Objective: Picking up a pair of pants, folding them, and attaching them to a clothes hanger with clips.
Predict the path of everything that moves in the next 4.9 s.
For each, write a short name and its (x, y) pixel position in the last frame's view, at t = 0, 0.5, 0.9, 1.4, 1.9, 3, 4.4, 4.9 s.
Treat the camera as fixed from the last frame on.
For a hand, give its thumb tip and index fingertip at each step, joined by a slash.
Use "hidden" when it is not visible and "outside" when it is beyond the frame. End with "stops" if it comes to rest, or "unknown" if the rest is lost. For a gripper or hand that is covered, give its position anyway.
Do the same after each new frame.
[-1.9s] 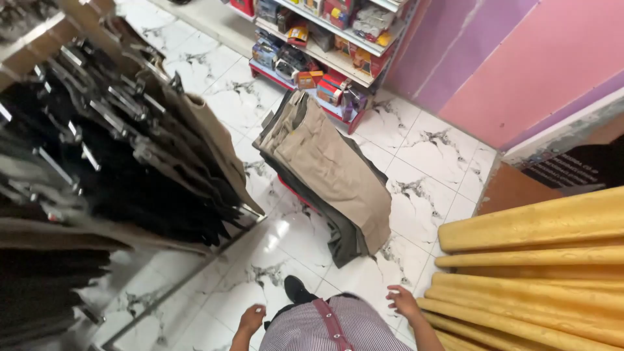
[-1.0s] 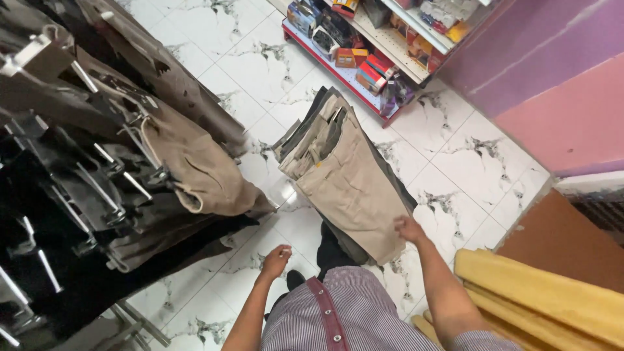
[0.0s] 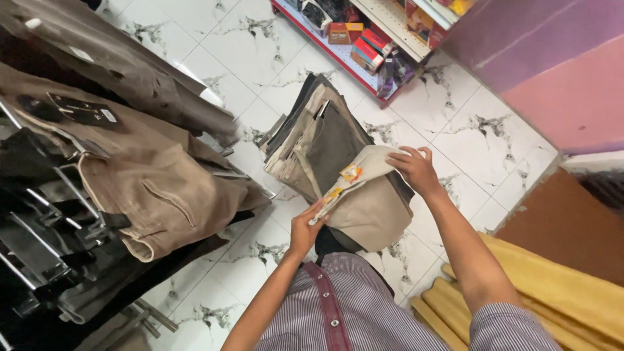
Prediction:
light beige pants with yellow tags: (363, 195) (370, 209) (347, 198) (347, 198) (347, 197) (369, 213) outside outside
left hand: (328, 216)/(325, 202) (342, 243)/(344, 229) (303, 193)/(298, 191) (301, 195)/(305, 194) (298, 194)/(304, 194) (333, 245)/(340, 229) outside outside
right hand: (395, 165)/(387, 163) (420, 191)/(411, 189) (338, 175)/(334, 168) (363, 185)/(363, 178) (372, 194)/(374, 189) (404, 191)/(392, 192) outside outside

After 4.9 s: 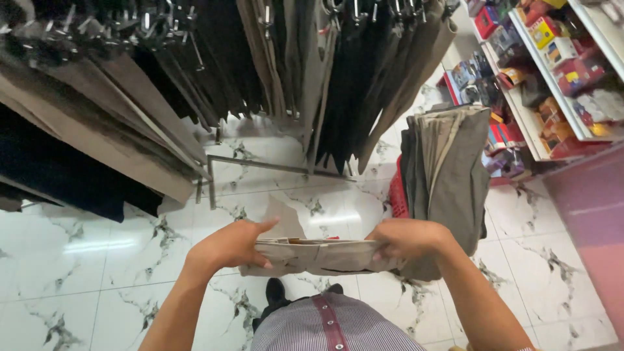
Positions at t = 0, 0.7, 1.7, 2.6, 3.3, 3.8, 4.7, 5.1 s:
light beige pants with yellow tags: (317, 256) (254, 205) (242, 192) (221, 174) (234, 255) (223, 191) (228, 229) (233, 194)
left hand: (271, 268)/(273, 229) (230, 259)/(236, 247) (211, 236)/(224, 223) (189, 163)/(194, 150) (195, 235)/(194, 230) (197, 241)/(205, 232) (191, 201)/(197, 192) (244, 231)/(239, 202)
right hand: (374, 260)/(375, 257) (316, 254)/(309, 252) (302, 230)/(288, 228) (291, 169)/(280, 158) (294, 218)/(284, 221) (282, 229)/(273, 230) (268, 203)/(264, 199) (237, 196)/(237, 187)

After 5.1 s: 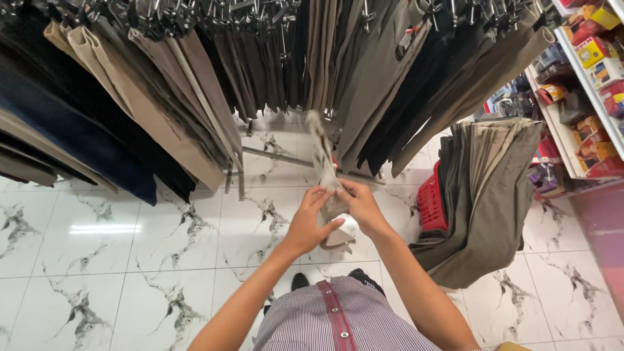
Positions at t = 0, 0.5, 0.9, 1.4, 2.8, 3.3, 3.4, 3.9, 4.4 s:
light beige pants with yellow tags: (329, 185) (332, 184) (318, 225) (312, 231) (315, 234) (322, 161) (323, 176) (326, 224) (332, 144)
left hand: (345, 223)/(333, 194) (320, 182)/(321, 181) (301, 217)/(303, 211) (266, 232)/(271, 210) (282, 198)/(273, 195) (278, 210)/(290, 204) (289, 230)/(291, 224) (285, 195)/(281, 195) (293, 193)/(302, 181)
right hand: (332, 188)/(328, 179) (361, 187)/(359, 169) (373, 211)/(371, 200) (369, 236)/(362, 226) (368, 203)/(362, 204) (380, 209)/(360, 199) (373, 226)/(364, 222) (380, 194)/(372, 194) (387, 179)/(372, 168)

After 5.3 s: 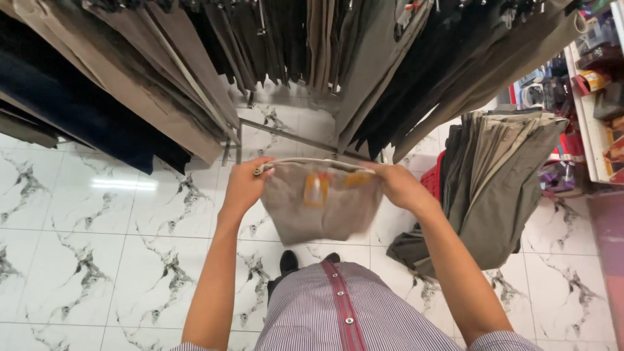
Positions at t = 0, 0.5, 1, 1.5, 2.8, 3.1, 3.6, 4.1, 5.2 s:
light beige pants with yellow tags: (319, 200) (316, 185) (305, 191) (280, 174) (303, 157) (301, 161) (302, 161) (311, 168) (311, 176)
left hand: (274, 174)/(278, 166) (279, 178)/(275, 169) (258, 161)/(255, 152) (233, 143)/(227, 132) (242, 136)/(240, 129) (265, 148)/(262, 139) (237, 142)/(232, 137) (290, 156)/(287, 150) (245, 151)/(238, 143)
right hand: (383, 182)/(364, 172) (371, 189)/(364, 172) (377, 185)/(363, 181) (338, 160)/(346, 141) (374, 140)/(378, 132) (356, 151)/(364, 137) (373, 155)/(382, 147) (340, 159)/(347, 148) (382, 167)/(389, 162)

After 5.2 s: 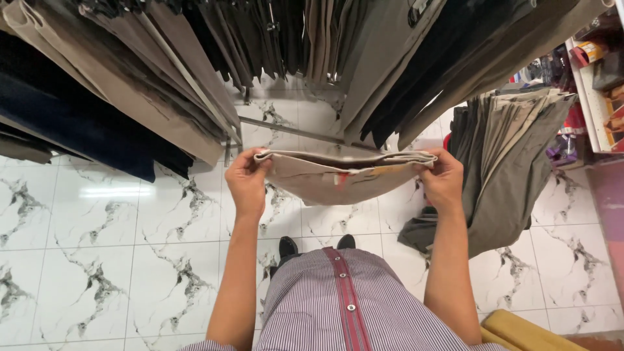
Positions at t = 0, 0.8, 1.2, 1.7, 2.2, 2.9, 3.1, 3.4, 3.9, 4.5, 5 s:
light beige pants with yellow tags: (341, 177) (336, 196) (330, 205) (328, 191) (329, 202) (330, 182) (331, 197) (333, 191) (342, 177) (340, 184) (338, 176)
left hand: (273, 158)/(266, 150) (278, 190)/(272, 179) (278, 212)/(273, 200) (261, 180)/(253, 169) (269, 186)/(262, 175) (262, 162)/(257, 157) (267, 182)/(262, 173) (267, 181)/(259, 172) (345, 183)/(332, 135) (338, 173)/(338, 162) (314, 156)/(311, 142)
right hand: (411, 162)/(418, 157) (408, 183)/(413, 177) (403, 197)/(404, 192) (402, 180)/(403, 169) (407, 201)/(408, 191) (403, 169)/(405, 157) (405, 199)/(407, 189) (404, 194)/(406, 183) (357, 175)/(359, 163) (367, 186)/(365, 177) (372, 165)/(373, 161)

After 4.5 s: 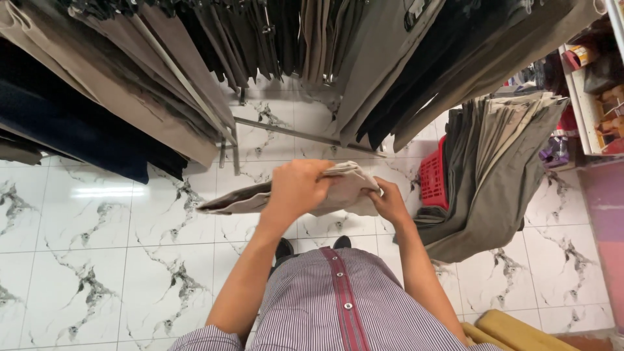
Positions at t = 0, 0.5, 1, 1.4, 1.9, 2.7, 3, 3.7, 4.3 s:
light beige pants with yellow tags: (336, 190) (335, 183) (342, 194) (322, 193) (337, 172) (312, 172) (297, 174) (315, 171) (309, 179)
left hand: (335, 180)/(335, 170) (310, 164)/(307, 150) (330, 179)/(339, 163) (296, 175)/(303, 164) (315, 170)/(313, 162) (246, 162)/(246, 149) (221, 156)/(218, 151) (217, 165)/(210, 152) (199, 174)/(192, 162)
right hand: (364, 191)/(361, 182) (368, 171)/(370, 168) (361, 189)/(370, 171) (362, 192)/(363, 190) (355, 170)/(359, 167) (417, 181)/(409, 179) (415, 174)/(410, 168) (446, 186)/(440, 181) (440, 194)/(438, 184)

